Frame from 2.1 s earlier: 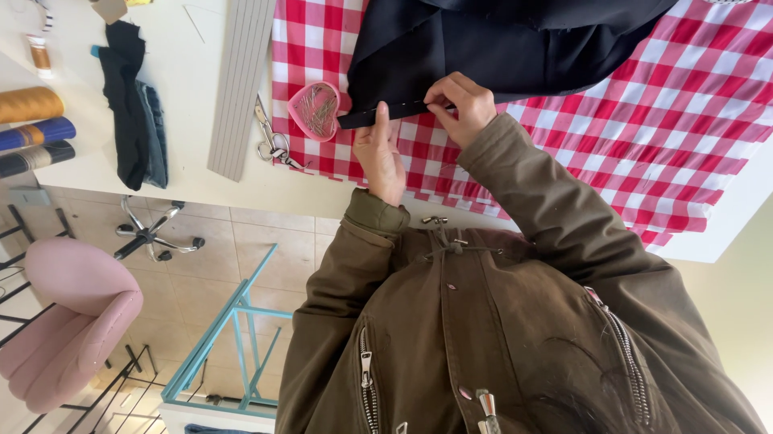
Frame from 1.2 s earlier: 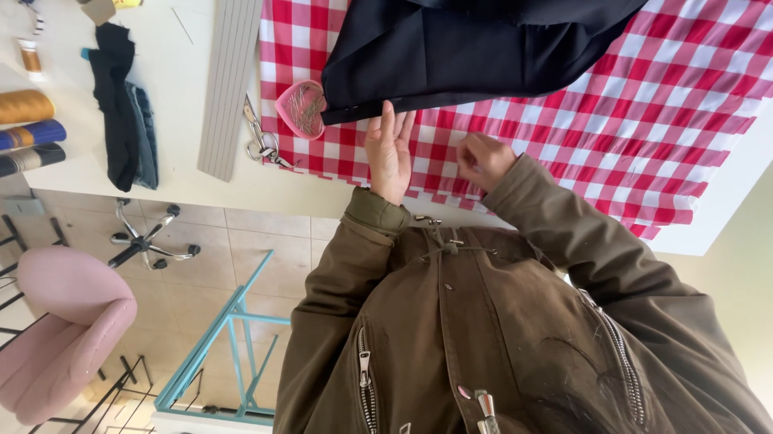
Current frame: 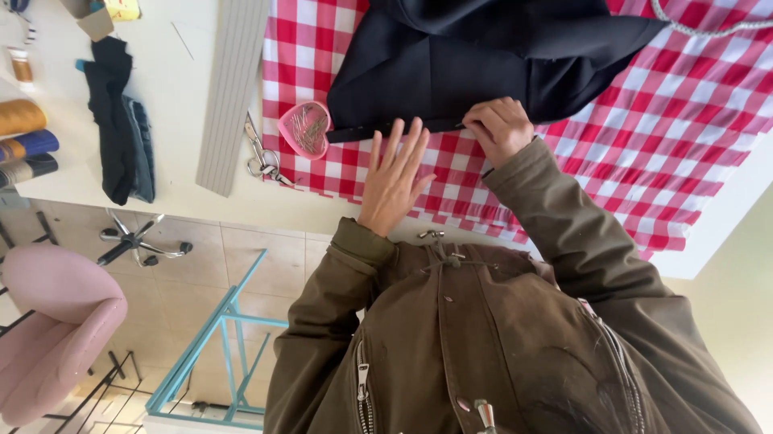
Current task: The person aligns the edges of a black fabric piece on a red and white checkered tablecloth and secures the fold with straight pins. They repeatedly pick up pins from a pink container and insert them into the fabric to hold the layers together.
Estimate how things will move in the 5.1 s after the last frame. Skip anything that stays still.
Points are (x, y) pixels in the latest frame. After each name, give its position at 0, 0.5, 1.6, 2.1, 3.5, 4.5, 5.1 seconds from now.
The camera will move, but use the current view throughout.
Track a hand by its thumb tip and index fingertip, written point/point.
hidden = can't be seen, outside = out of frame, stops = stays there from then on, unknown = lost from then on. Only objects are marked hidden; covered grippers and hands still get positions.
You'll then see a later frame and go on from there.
left hand: (431, 172)/(418, 129) (447, 175)/(438, 132) (397, 165)/(387, 141) (409, 125)/(404, 142) (430, 125)/(426, 118) (425, 127)/(426, 124) (422, 124)/(423, 117)
right hand: (469, 123)/(471, 120) (469, 117)/(472, 116) (453, 118)/(450, 115) stops

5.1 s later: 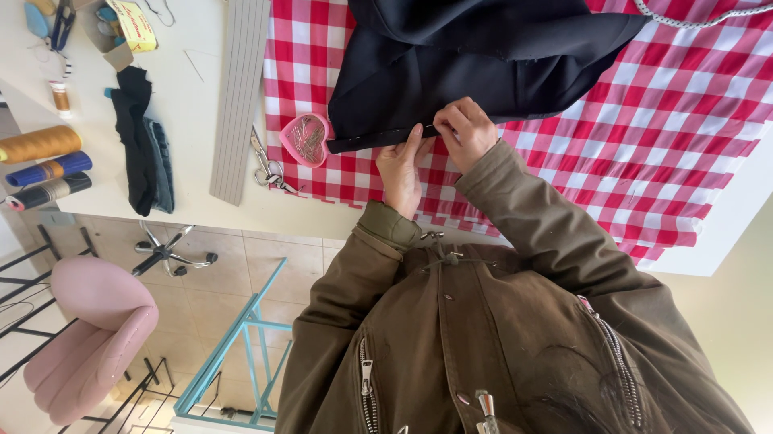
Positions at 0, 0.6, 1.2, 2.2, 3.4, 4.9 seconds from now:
black fabric piece: (467, 66) (469, 66) (471, 66) (472, 65) (475, 65) (447, 79)
left hand: (415, 131)/(415, 123) (415, 131)/(414, 121) (415, 132)/(413, 123) (415, 130)/(413, 122) (429, 129)/(423, 121) (354, 143)/(343, 124)
right hand: (439, 124)/(440, 119) (440, 123)/(436, 119) (439, 125)/(436, 121) (438, 124)/(436, 121) (447, 124)/(447, 117) (440, 176)/(442, 172)

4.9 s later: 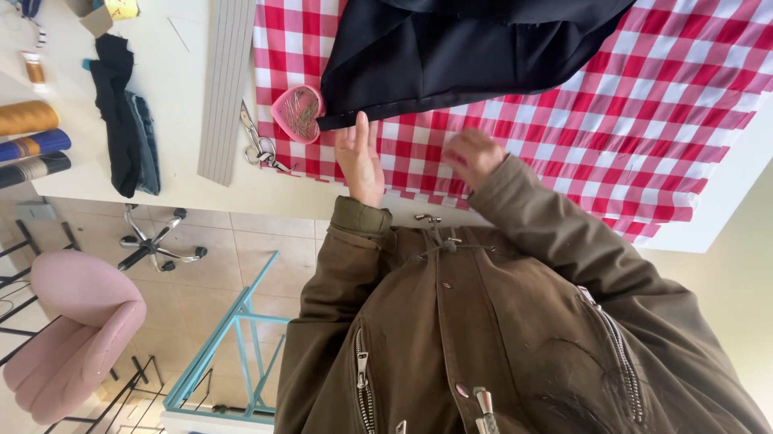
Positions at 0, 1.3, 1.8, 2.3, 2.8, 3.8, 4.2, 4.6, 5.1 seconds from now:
black fabric piece: (457, 51) (467, 32) outside outside (495, 45) stops
left hand: (358, 118)/(346, 98) (386, 110)/(397, 101) outside outside (388, 88)/(375, 57) (455, 149)/(463, 103) (453, 143)/(458, 95) (427, 137)/(414, 91) (475, 119)/(479, 105)
right hand: (446, 155)/(448, 150) (545, 111)/(551, 108) outside (663, 94)/(667, 93) (550, 162)/(555, 153) (607, 81)/(627, 72) (501, 122)/(513, 112) (504, 115)/(509, 110) (502, 118)/(508, 108)

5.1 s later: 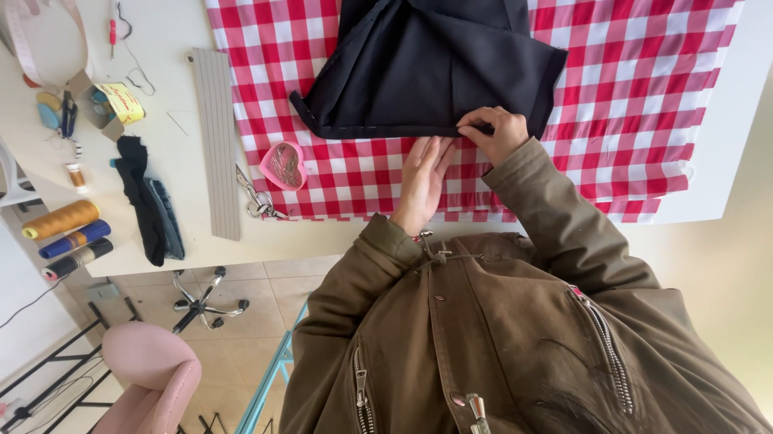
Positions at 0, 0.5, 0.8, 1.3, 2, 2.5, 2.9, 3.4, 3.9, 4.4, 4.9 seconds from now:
black fabric piece: (432, 72) (429, 73) (425, 81) (419, 81) (423, 77) stops
right hand: (462, 132)/(465, 122) (462, 129)/(467, 122) (503, 131)/(506, 120) (514, 164)/(521, 157) (460, 133)/(460, 126) (463, 124)/(462, 123) (461, 126)/(461, 124) (457, 125)/(457, 124) (460, 126)/(461, 122) stops

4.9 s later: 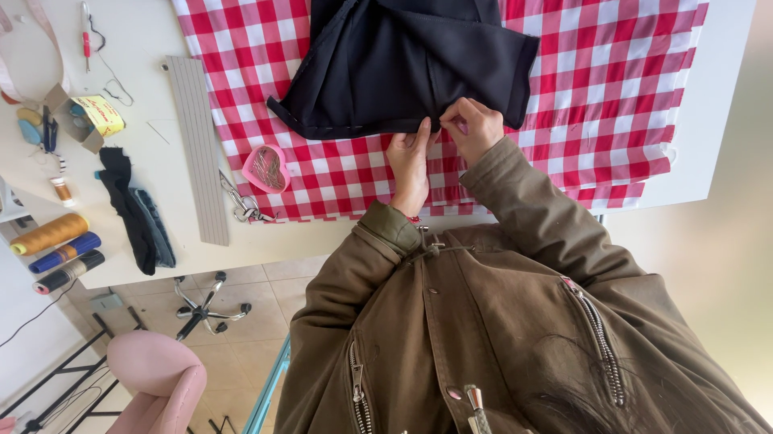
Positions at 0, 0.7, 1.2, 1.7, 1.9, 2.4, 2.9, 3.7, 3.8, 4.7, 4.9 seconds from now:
black fabric piece: (407, 69) (414, 78) (414, 77) (422, 77) (422, 76) (427, 74) (425, 73) (416, 60) (408, 62) (432, 35) (435, 41)
straight pin: hidden hidden (428, 128) (410, 125) (408, 124) (407, 122) (411, 126) hidden hidden hidden hidden
left hand: (425, 124)/(426, 121) (331, 126)/(331, 120) (355, 126)/(362, 130) (351, 125)/(359, 133) (352, 125)/(363, 125) (360, 125)/(373, 123) (356, 124)/(367, 118) (353, 120)/(364, 121) (349, 125)/(358, 134) (324, 135)/(346, 149) (335, 127)/(355, 140)
right hand: (444, 122)/(448, 117) (406, 187)/(402, 175) (430, 131)/(430, 128) (416, 120)/(417, 117) (414, 121)/(414, 119) (417, 121)/(415, 120) (421, 123)/(419, 121) (611, 149)/(620, 143) (624, 135)/(632, 130) (287, 155)/(291, 153) (283, 156)/(284, 154)

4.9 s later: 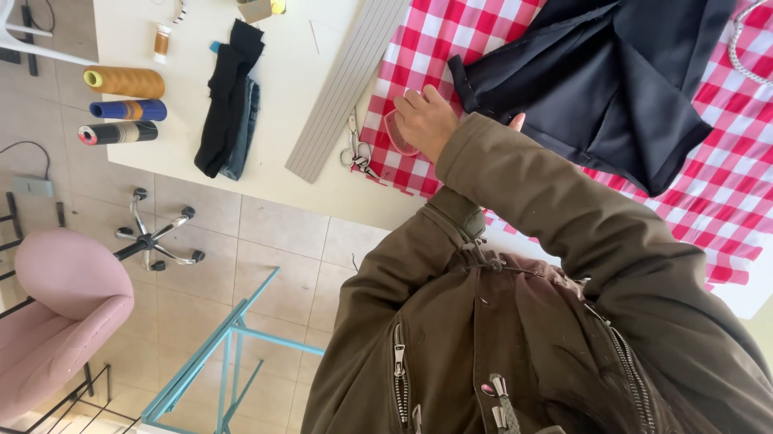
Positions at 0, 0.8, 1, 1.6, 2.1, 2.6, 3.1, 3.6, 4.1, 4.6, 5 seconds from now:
black fabric piece: (610, 87) (579, 104) (572, 109) (563, 112) (566, 110) (568, 109) (576, 111) stops
straight pin: hidden hidden hidden hidden (558, 209) (584, 221) (541, 149) stops
left hand: (464, 116)/(471, 137) (499, 118)/(487, 141) (497, 120)/(485, 142) (495, 118)/(490, 138) (493, 120)/(491, 139) (494, 124)/(489, 142) (500, 133)/(504, 140) (499, 133)/(503, 138) (496, 133)/(499, 131) (500, 134)/(503, 134) (503, 133)/(501, 147)
right hand: (408, 119)/(410, 118) (532, 210)/(530, 203) (532, 202)/(536, 197) (543, 213)/(551, 196) (557, 212)/(564, 206) (583, 223)/(583, 223) (548, 153)/(553, 147) (539, 149)/(543, 146) (547, 154)/(553, 151) (544, 152)/(549, 150) (541, 151)/(546, 148)

